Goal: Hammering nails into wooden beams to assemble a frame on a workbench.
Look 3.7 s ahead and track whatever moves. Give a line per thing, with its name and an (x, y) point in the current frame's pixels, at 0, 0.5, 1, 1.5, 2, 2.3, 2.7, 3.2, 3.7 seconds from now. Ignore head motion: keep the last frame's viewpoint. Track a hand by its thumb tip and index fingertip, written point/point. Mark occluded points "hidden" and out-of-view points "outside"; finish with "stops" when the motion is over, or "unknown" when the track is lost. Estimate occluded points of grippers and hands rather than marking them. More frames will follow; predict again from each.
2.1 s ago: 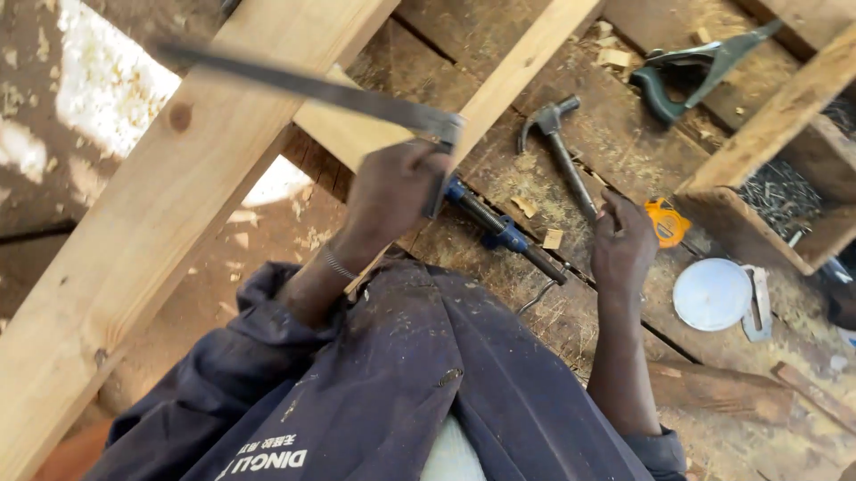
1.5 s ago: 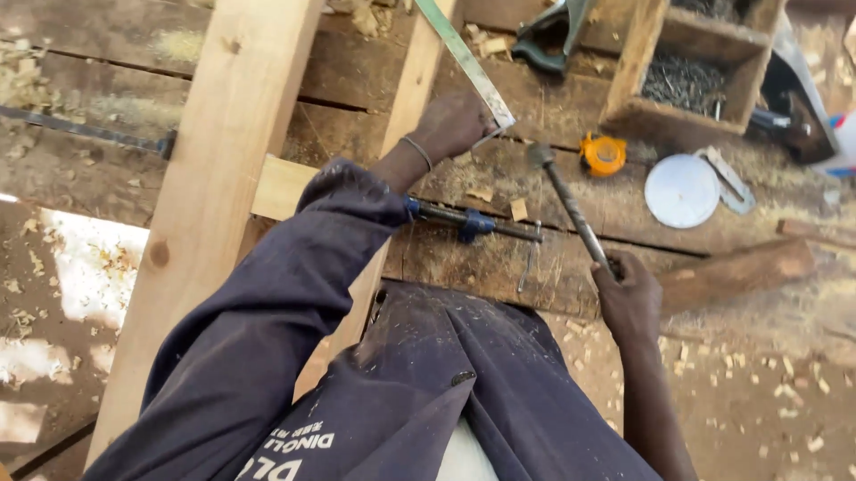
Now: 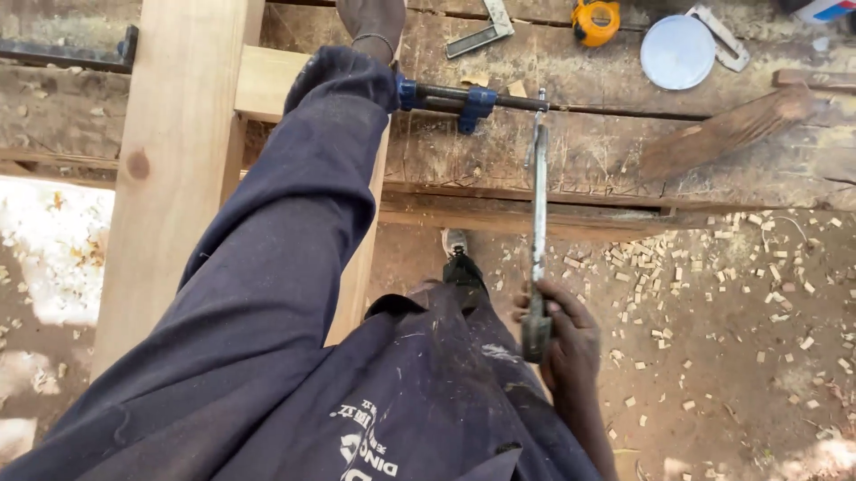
claw hammer with metal handle: (539, 254) (523, 281) (520, 281) (530, 246) (527, 235) (547, 241) (577, 225) (618, 145) outside
blue bar clamp with screw handle: (476, 103) (476, 103) (476, 103) (453, 93) (473, 100) (471, 103) (458, 95) (429, 58) outside
right hand: (549, 308)/(540, 284) (510, 329)/(505, 327) (512, 326)/(507, 306) (521, 299)/(512, 270) (522, 281)/(538, 236) (555, 239)/(536, 252) (569, 265)/(577, 226) (591, 113)/(588, 108) outside

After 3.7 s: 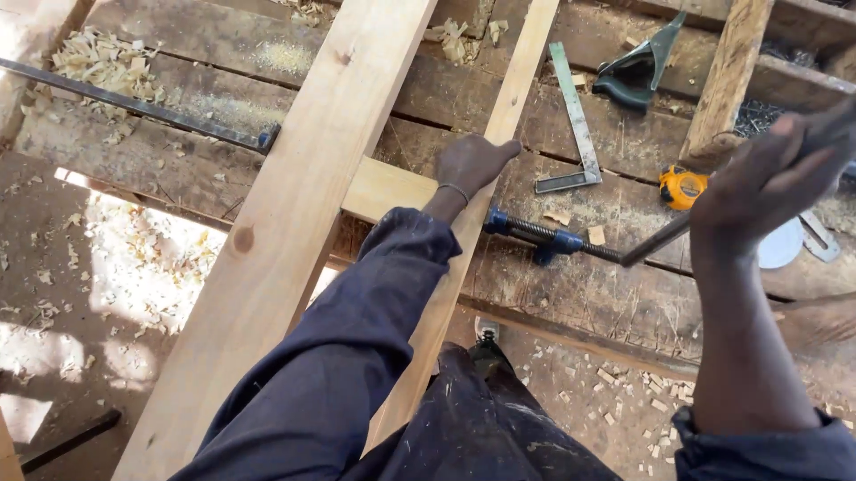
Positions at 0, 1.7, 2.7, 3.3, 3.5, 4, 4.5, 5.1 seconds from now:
claw hammer with metal handle: (742, 187) (652, 138) hidden (525, 190) (519, 191) (526, 177) (518, 193) (509, 200)
blue bar clamp with screw handle: (559, 242) (555, 241) (527, 253) stops
small steel nail: hidden hidden hidden hidden hidden (496, 206) (481, 208) (423, 193)
left hand: (521, 140)/(485, 172) (423, 208)/(425, 188) (486, 166)/(529, 182) (474, 161)/(523, 210) (465, 168)/(518, 205) (496, 204)/(491, 194) (489, 204)/(495, 185) (425, 190)/(430, 191)
right hand: (795, 128)/(803, 113) (655, 89)/(658, 81) (662, 109)/(647, 93) (504, 223)/(504, 200) (499, 212)/(503, 197) (493, 192)/(505, 179) (488, 207)/(499, 198) (485, 204)/(491, 204)

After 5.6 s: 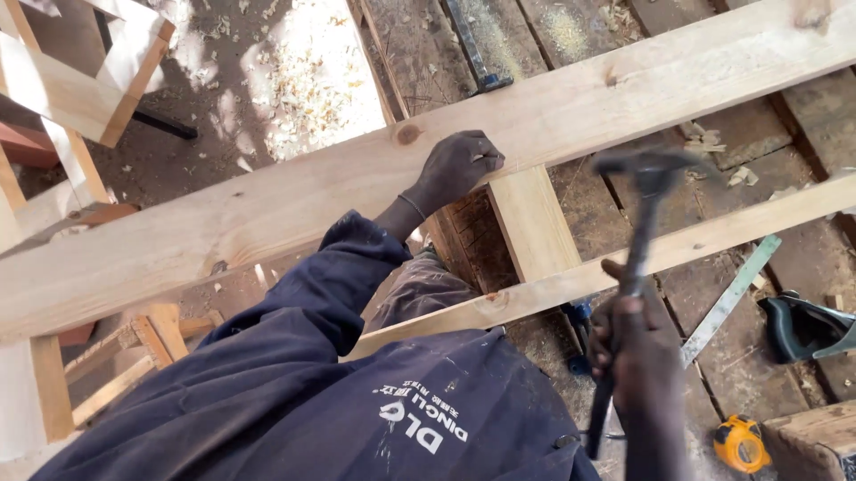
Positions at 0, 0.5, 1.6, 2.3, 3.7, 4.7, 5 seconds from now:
claw hammer with metal handle: (635, 261) (579, 254) (674, 183) (575, 208) (583, 270) (584, 215) (541, 241)
small steel nail: hidden hidden hidden hidden (467, 144) (489, 164) (487, 168)
left hand: (501, 162)/(498, 164) (500, 164)/(495, 168) (445, 123)/(451, 115) (565, 241)/(585, 226) (472, 149)/(473, 140) (494, 167)/(504, 146) (495, 173)/(501, 145)
right hand: (619, 293)/(601, 266) (577, 276)/(564, 259) (645, 218)/(628, 208) (542, 250)/(562, 244) (572, 307)/(563, 293) (584, 261)/(568, 245) (535, 268)/(539, 271)

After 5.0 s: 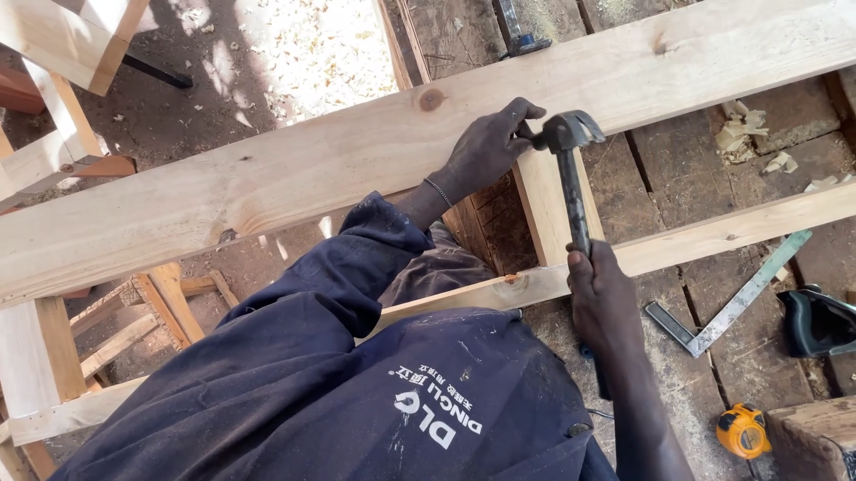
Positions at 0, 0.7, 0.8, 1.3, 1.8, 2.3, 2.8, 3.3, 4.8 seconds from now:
claw hammer with metal handle: (578, 220) (617, 179) (750, 213) (707, 187) (590, 202) (595, 217) (631, 219) (644, 234) (647, 208)
small steel nail: hidden hidden hidden hidden hidden (577, 248) (592, 240) (573, 117) (568, 134)
left hand: (530, 143)/(540, 112) (455, 120)/(460, 114) (446, 132)/(454, 124) (466, 148)/(475, 134) (543, 212)/(565, 185) (557, 203)/(593, 199) (582, 239)/(591, 227) (583, 116)/(579, 114) (490, 109)/(495, 86)
right hand: (571, 248)/(572, 251) (613, 214)/(595, 224) (720, 244)/(670, 231) (660, 251)/(625, 249) (567, 235)/(560, 240) (574, 247)/(569, 259) (601, 244)/(592, 251) (620, 257)/(610, 258) (635, 224)/(615, 232)

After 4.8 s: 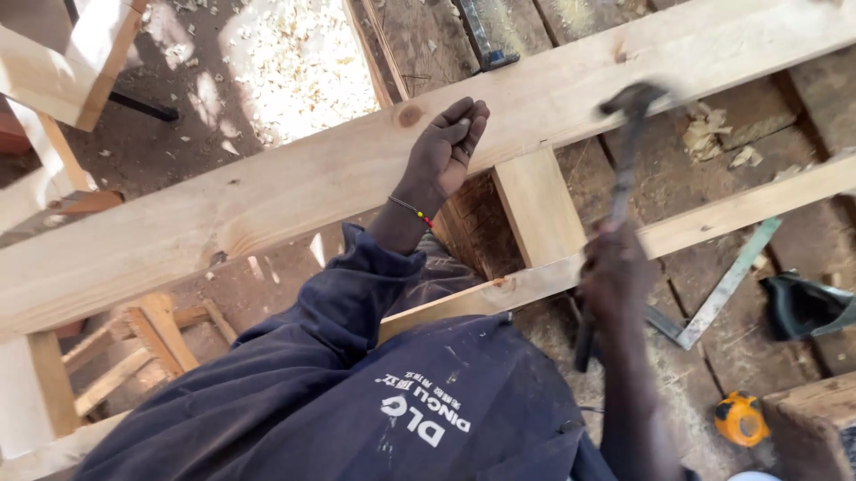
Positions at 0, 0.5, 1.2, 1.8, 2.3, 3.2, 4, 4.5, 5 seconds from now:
claw hammer with metal handle: (619, 207) (605, 192) (648, 202) (603, 238) (625, 192) (564, 227) (727, 233) (619, 220) (633, 213)
left hand: (466, 125)/(470, 102) (479, 122)/(478, 105) (482, 132)/(490, 123) (528, 131)/(532, 121) (527, 136)/(528, 132) (526, 149)/(532, 124) (485, 209)/(484, 210) (482, 246)/(489, 222) (483, 239)/(484, 225)
right hand: (609, 223)/(592, 233) (596, 215)/(581, 224) (643, 237)/(611, 248) (604, 265)/(579, 273) (618, 235)/(592, 242) (561, 245)/(559, 265) (696, 257)/(656, 255) (599, 253)/(593, 271) (636, 244)/(595, 253)

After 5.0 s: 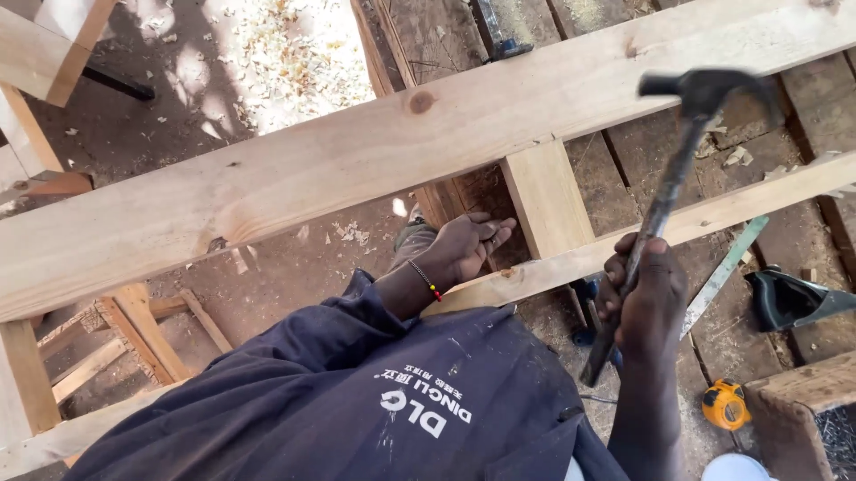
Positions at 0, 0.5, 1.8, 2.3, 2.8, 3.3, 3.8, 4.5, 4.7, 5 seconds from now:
claw hammer with metal handle: (661, 207) (680, 276) (644, 350) (641, 345) (634, 349) (631, 337) (640, 344) (783, 419) (606, 353) (691, 352)
left hand: (493, 230)/(493, 217) (541, 229)/(539, 199) (608, 235)/(615, 232) (599, 245)/(625, 226) (598, 252)/(628, 226) (540, 252)/(502, 226) (568, 235)/(555, 244) (572, 232)/(567, 241) (577, 239)/(571, 247) (508, 279)/(506, 291)
right hand: (664, 237)/(618, 246) (639, 303)/(634, 301) (626, 384)/(595, 386) (620, 380)/(594, 379) (625, 384)/(596, 391) (611, 371)/(593, 383) (639, 370)/(617, 391) (759, 430)/(702, 406) (597, 379)/(599, 387) (681, 378)/(652, 389)

